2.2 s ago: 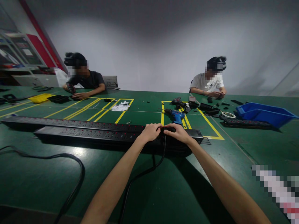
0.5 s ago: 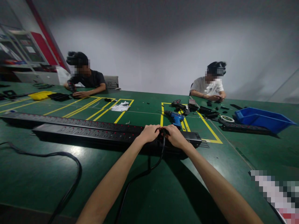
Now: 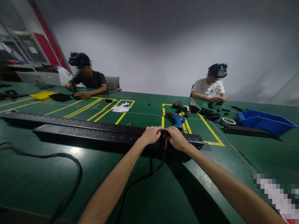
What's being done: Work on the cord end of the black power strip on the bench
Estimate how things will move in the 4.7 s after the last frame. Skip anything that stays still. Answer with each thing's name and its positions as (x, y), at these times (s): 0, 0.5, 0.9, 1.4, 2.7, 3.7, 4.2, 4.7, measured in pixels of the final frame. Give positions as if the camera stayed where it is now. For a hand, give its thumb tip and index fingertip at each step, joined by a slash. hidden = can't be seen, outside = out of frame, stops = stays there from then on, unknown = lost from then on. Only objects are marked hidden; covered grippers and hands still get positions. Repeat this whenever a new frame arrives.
black plug with power cord: (165, 134) (166, 134) (176, 127) (178, 131) (189, 145) stops
left hand: (161, 132)/(164, 131) (161, 132)/(163, 131) (161, 132)/(164, 132) (161, 132)/(164, 132) (165, 132)/(163, 131) (161, 130)/(156, 131) stops
right hand: (168, 136)/(162, 131) (168, 137)/(163, 131) (174, 128)/(174, 122) (178, 134)/(172, 125) (200, 129)/(194, 130) (191, 130)/(187, 129) (190, 130)/(187, 129) (193, 129)/(187, 131)

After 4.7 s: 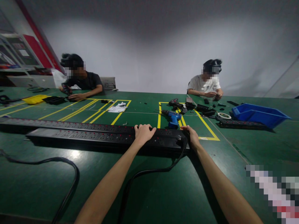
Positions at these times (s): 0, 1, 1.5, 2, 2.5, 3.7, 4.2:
black plug with power cord: (184, 140) (184, 140) (183, 141) (165, 127) (158, 127) stops
left hand: (156, 127)/(152, 129) (157, 127)/(159, 126) (182, 151)/(190, 144) (169, 130)/(171, 124) (163, 128)/(163, 124) stops
right hand: (187, 125)/(182, 127) (193, 125)/(185, 128) stops

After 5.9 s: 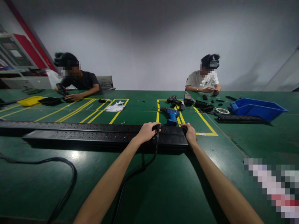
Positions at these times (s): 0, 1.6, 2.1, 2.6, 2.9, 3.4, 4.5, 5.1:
left hand: (161, 129)/(161, 124) (157, 131)/(152, 114) (157, 131)/(153, 114) (154, 127)/(154, 113) (155, 127)/(153, 111) (154, 127)/(148, 111) (154, 127)/(156, 126) (155, 127)/(157, 126)

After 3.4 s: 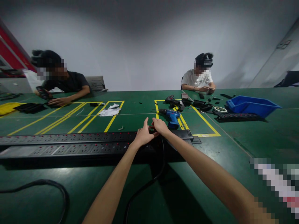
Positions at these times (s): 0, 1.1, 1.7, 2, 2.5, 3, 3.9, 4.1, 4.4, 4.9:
black plug with power cord: (157, 133) (163, 137) stops
left hand: (157, 133)/(149, 116) (158, 133)/(159, 132) stops
right hand: (153, 118)/(151, 125) (173, 124)/(170, 127) (173, 125)/(172, 126) (172, 128)/(173, 131) (171, 129)/(172, 133) (171, 129)/(172, 133) (165, 139)/(160, 133) (163, 140)/(160, 131) (163, 139)/(159, 132) (164, 133)/(160, 133)

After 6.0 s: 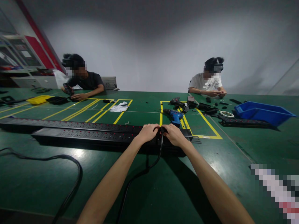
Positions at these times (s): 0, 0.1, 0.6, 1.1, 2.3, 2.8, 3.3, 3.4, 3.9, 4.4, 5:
right hand: (164, 132)/(161, 127) (164, 133)/(161, 127) (163, 130)/(160, 127) (161, 134)/(162, 129) (160, 129)/(163, 128) stops

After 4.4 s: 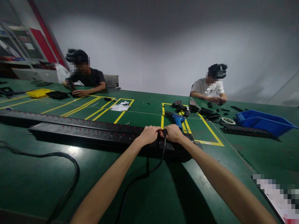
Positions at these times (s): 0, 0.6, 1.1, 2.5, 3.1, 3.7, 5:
black plug with power cord: (164, 132) (167, 132) (183, 142) (183, 145) (183, 145) (183, 143) (162, 131)
left hand: (157, 131)/(162, 129) (158, 132)/(162, 130) (158, 131)/(163, 131) (157, 131)/(159, 129) (156, 131)/(159, 129) (173, 144)/(182, 136) (166, 132)/(168, 126)
right hand: (161, 132)/(167, 134) (163, 133)/(167, 132) (188, 144)/(181, 140) (193, 132)/(188, 127) (191, 132)/(185, 128) (195, 134)/(188, 133) (196, 135)/(188, 137)

